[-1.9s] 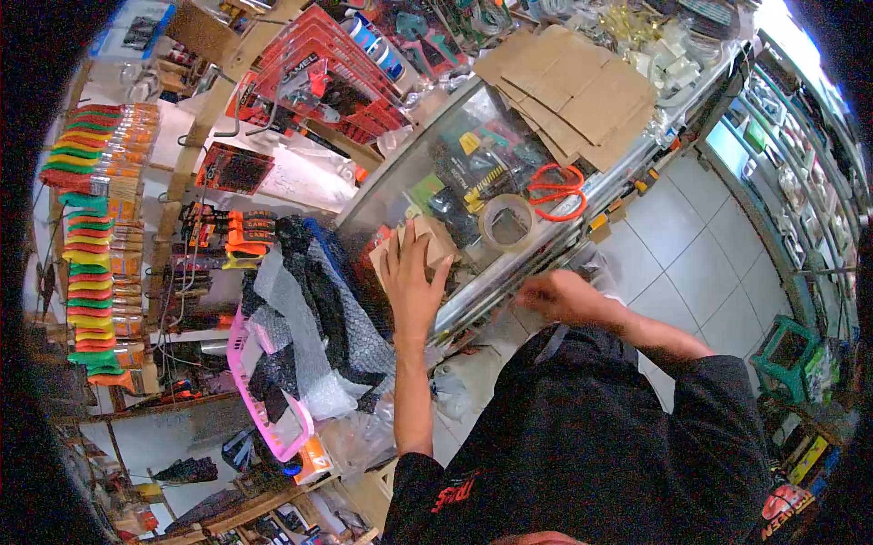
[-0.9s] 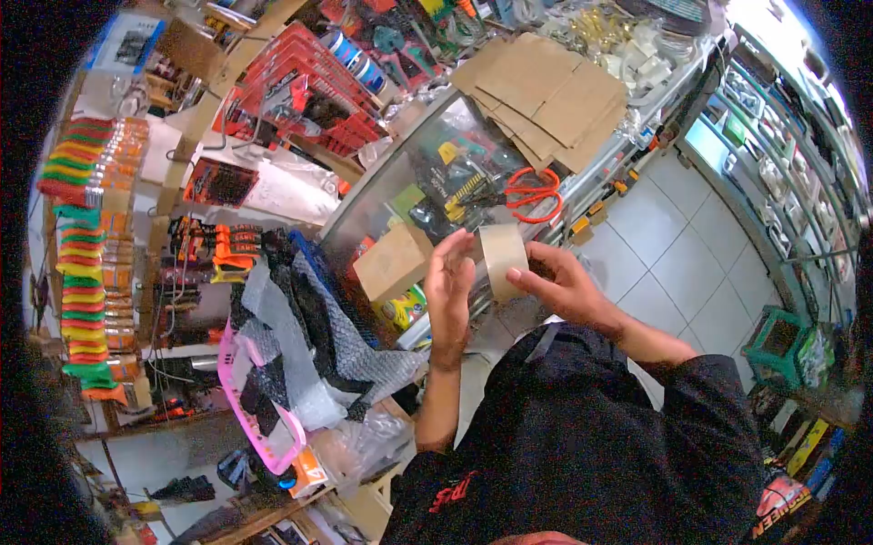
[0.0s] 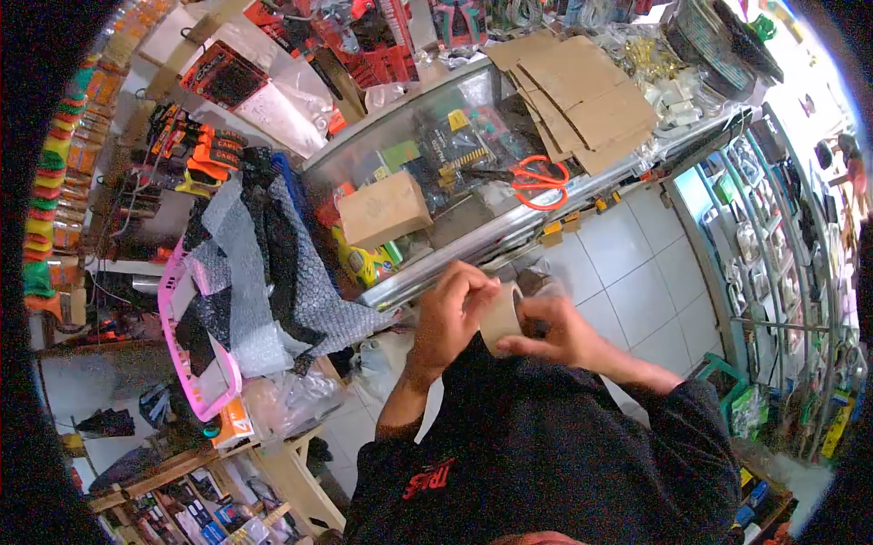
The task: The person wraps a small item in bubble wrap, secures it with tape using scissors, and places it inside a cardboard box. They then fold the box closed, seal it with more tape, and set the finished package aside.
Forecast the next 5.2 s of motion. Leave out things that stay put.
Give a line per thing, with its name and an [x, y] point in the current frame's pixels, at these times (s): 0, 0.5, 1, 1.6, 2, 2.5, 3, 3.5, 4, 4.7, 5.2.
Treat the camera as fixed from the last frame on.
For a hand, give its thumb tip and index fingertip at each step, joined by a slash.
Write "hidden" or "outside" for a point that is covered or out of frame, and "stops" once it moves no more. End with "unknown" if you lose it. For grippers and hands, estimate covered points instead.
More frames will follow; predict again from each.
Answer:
roll of clear packing tape: [502, 317] [508, 376] [551, 388] [602, 416] [617, 423] [635, 414] [640, 407] [640, 407] [627, 407] [595, 389] [521, 251]
orange-handled scissors: [527, 180] [527, 180] [521, 184] [503, 189] [619, 283] [662, 361] [660, 357] [661, 357] [676, 308] [530, 220] [507, 178]
strip of clear tape: hidden hidden hidden hidden hidden hidden hidden hidden [616, 345] [585, 339] hidden
left hand: [497, 286]/[485, 286] [504, 346]/[496, 340] [545, 347]/[536, 353] [590, 384]/[587, 387] [605, 398]/[601, 398] [624, 386]/[621, 387] [630, 382]/[626, 383] [633, 382]/[630, 383] [621, 369]/[619, 367] [606, 397]/[560, 340] [547, 267]/[486, 193]
right hand: [504, 348]/[521, 335] [508, 393]/[515, 386] [540, 191]/[531, 172] [531, 200]/[513, 180] [629, 310]/[605, 280] [691, 387]/[667, 349] [685, 385]/[663, 348] [687, 383]/[664, 351] [700, 342]/[675, 298] [538, 220]/[542, 199] [515, 179]/[511, 164]

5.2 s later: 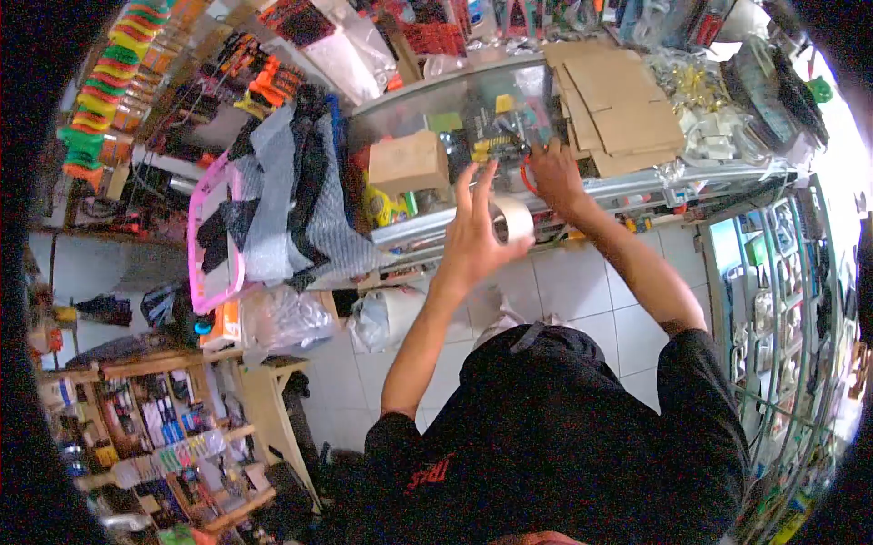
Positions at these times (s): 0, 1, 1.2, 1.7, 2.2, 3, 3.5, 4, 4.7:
roll of clear packing tape: [510, 221] [450, 163] stops
small cardboard box: [408, 163] [408, 163] [428, 159] [417, 158] [395, 179] [394, 174] stops
strip of clear tape: hidden hidden hidden hidden hidden [425, 221] [418, 199] [430, 188] [432, 188]
left hand: [532, 244]/[488, 161] [375, 188]/[360, 163] [406, 240]/[388, 199] [391, 249]/[364, 220] [364, 253]/[372, 218] [397, 263]/[425, 219] [410, 221]/[392, 190] [424, 205]/[413, 175] [425, 206]/[424, 184]
right hand: [535, 166]/[535, 151] [427, 199]/[451, 173] [419, 162]/[455, 130] [413, 149]/[408, 122] [396, 168]/[382, 150] [437, 218]/[447, 203] [448, 200]/[459, 186] [447, 186]/[448, 180] [437, 186]/[449, 179]

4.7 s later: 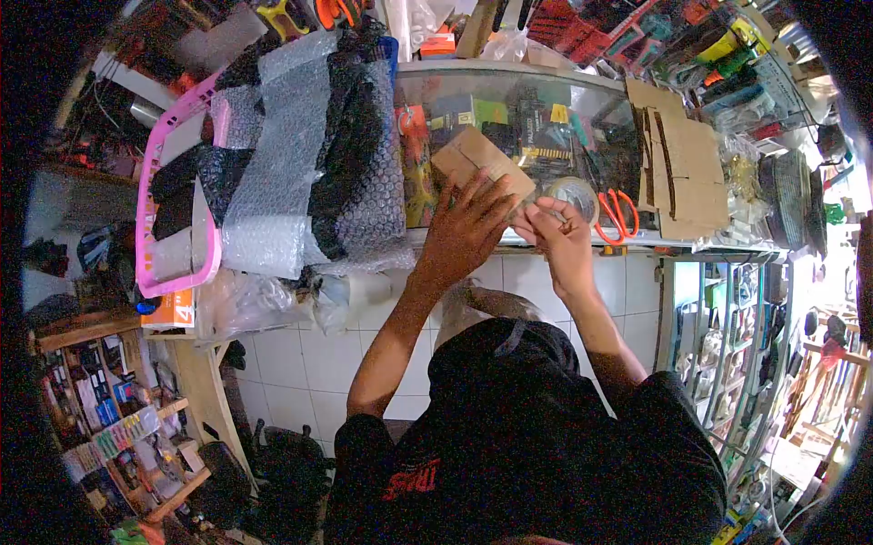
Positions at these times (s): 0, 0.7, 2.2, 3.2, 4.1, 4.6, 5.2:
clear bubble wrap sheet: [282, 157] [282, 157] [282, 157] [245, 139] [204, 201] [328, 233] [495, 183]
left hand: [504, 224]/[510, 198] [516, 211]/[512, 197] [473, 224]/[462, 191] [216, 248]/[213, 240] [147, 254]/[155, 244] [460, 353]/[470, 336] [528, 357]/[540, 337]
right hand: [534, 209]/[538, 200] [523, 213]/[543, 222] [541, 228]/[554, 204] [482, 252]/[482, 229] [303, 184]/[309, 160] [292, 154]/[290, 191] [530, 58]/[510, 60]

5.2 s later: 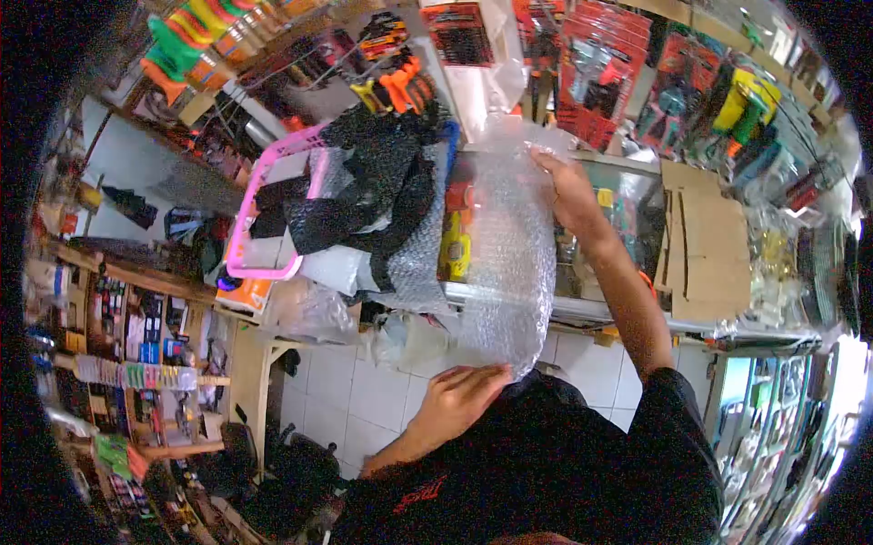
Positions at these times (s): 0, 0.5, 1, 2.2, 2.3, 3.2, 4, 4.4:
small cardboard box: [492, 243] [492, 243] [492, 243] [582, 310] [597, 315] [514, 170] [508, 222] [509, 231]
clear bubble wrap sheet: [510, 252] [523, 252] [475, 260] [499, 253] [503, 257] [497, 273] [498, 277] [499, 284]
left hand: [496, 390]/[505, 373] [439, 357]/[433, 353] [422, 330]/[431, 329] [453, 300]/[464, 297] [459, 307]/[464, 304] [467, 338]/[465, 330] [476, 323]/[484, 322] [475, 329]/[485, 328]
right hand: [537, 150]/[525, 151] [562, 158]/[565, 172] [497, 170]/[502, 140] [601, 340]/[610, 312] [638, 324]/[621, 304] [544, 167]/[525, 165] [540, 241]/[533, 209] [541, 256]/[533, 222]

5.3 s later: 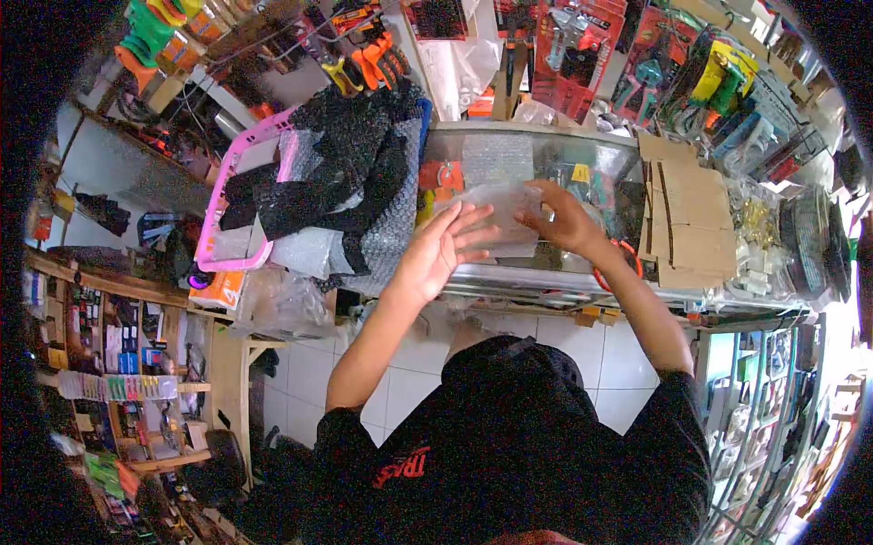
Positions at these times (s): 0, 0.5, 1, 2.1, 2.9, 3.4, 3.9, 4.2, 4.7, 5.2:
small cardboard box: [498, 223] [495, 227] [495, 226] [490, 233] [485, 234] [489, 235] [500, 227] [500, 213] [497, 205] [493, 201]
clear bubble wrap sheet: [498, 204] [495, 205] [496, 204] [488, 206] [488, 203] [489, 202] [497, 214] [497, 205] [496, 198] [489, 187]
left hand: [451, 205]/[472, 210] [479, 202]/[476, 182] [483, 200]/[469, 197] [482, 204]/[481, 211] [496, 200]/[502, 175] [478, 200]/[498, 187] [496, 153]/[476, 168] [497, 146]/[475, 166] [497, 139]/[474, 161] [490, 140]/[491, 157]
right hand: [519, 220]/[520, 192] [525, 209]/[529, 196] [521, 200]/[532, 200] [505, 226]/[511, 195] [506, 261]/[499, 228] [507, 263]/[498, 229] [501, 215]/[493, 208] [497, 203]/[493, 199] [497, 194]/[497, 181] [496, 218]/[490, 188]

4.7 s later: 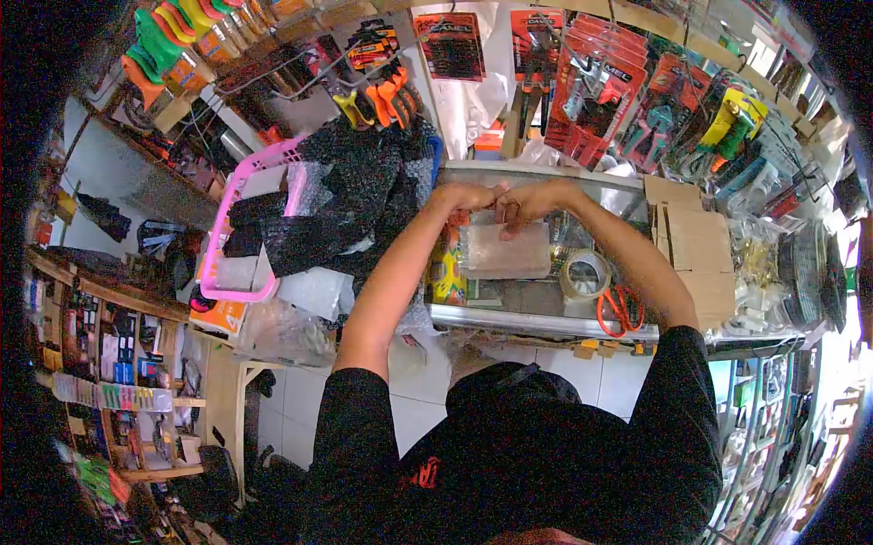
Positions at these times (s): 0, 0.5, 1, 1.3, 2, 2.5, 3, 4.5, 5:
roll of clear packing tape: [584, 275] [584, 275] [584, 275] [584, 275] [584, 275] [584, 275] [584, 275] [605, 360] [606, 378]
small cardboard box: [506, 251] [502, 246] [497, 233] [501, 222] [494, 234] [494, 234] [520, 240] [565, 260] [565, 260]
clear bubble wrap sheet: [505, 244] [499, 232] [496, 228] [501, 221] [495, 231] [494, 231] [521, 238] [565, 260] [565, 260]
left hand: [509, 186]/[483, 203] [501, 184]/[500, 199] [489, 194]/[490, 181] [481, 183]/[477, 182] [473, 203]/[476, 196] [478, 206]/[477, 198] [565, 240]/[567, 220] [598, 345]/[597, 338] [600, 375]/[598, 369]
right hand: [507, 240]/[507, 226] [506, 267]/[502, 237] [501, 234]/[501, 214] [492, 212]/[497, 206] [488, 210]/[512, 217] [490, 211]/[510, 209] [542, 190]/[545, 187] [585, 388]/[593, 375] [574, 423]/[597, 406]

